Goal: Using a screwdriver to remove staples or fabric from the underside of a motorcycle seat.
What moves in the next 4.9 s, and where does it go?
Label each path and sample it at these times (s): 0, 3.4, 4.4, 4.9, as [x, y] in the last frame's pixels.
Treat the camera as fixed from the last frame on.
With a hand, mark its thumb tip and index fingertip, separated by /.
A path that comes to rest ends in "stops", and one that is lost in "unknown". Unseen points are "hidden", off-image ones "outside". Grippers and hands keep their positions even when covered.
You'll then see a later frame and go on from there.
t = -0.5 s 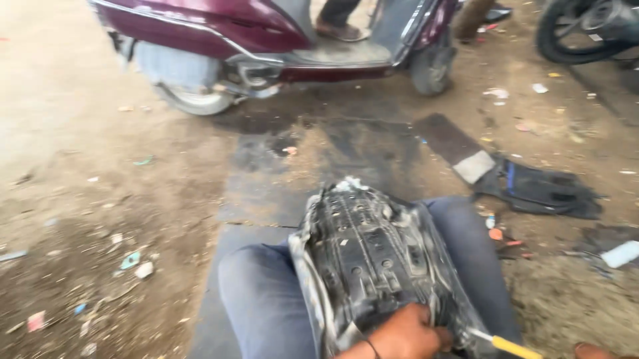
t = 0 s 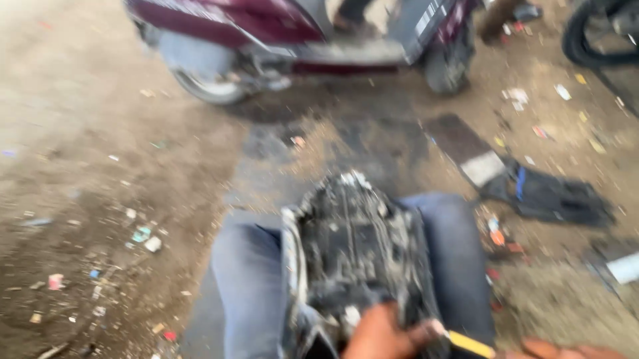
black motorcycle seat: [357, 269] [353, 248] [348, 270] [351, 263]
yellow and green screwdriver: [474, 346] hidden [434, 323] [446, 317]
left hand: [429, 327]/[404, 306] [408, 302]/[419, 298] [408, 327]/[416, 311] [413, 310]/[406, 298]

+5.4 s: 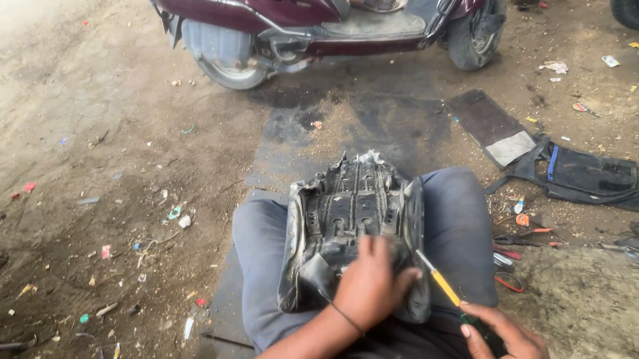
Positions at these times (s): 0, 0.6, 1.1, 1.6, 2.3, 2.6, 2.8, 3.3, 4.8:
black motorcycle seat: [354, 234] [335, 240] [342, 236] [336, 235] [335, 229] [333, 226] [330, 226] [326, 225] [322, 232]
yellow and green screwdriver: [452, 296] [471, 288] [434, 315] [435, 306] [418, 296] [435, 320] [433, 318] [432, 280] [445, 261]
left hand: [416, 273]/[397, 244] [366, 317]/[360, 318] [375, 305]/[352, 310] [364, 287]/[351, 307] [362, 284]/[352, 300] [358, 282]/[353, 296] [358, 280]/[354, 293] [356, 279]/[352, 287] [354, 285]/[350, 290]
right hand: [465, 325]/[468, 305] [478, 320]/[488, 302] [478, 345]/[452, 320] [478, 329]/[446, 305] [458, 312]/[438, 301] [485, 358]/[452, 328] [480, 350]/[449, 324] [468, 292]/[445, 280] [475, 275]/[454, 263]

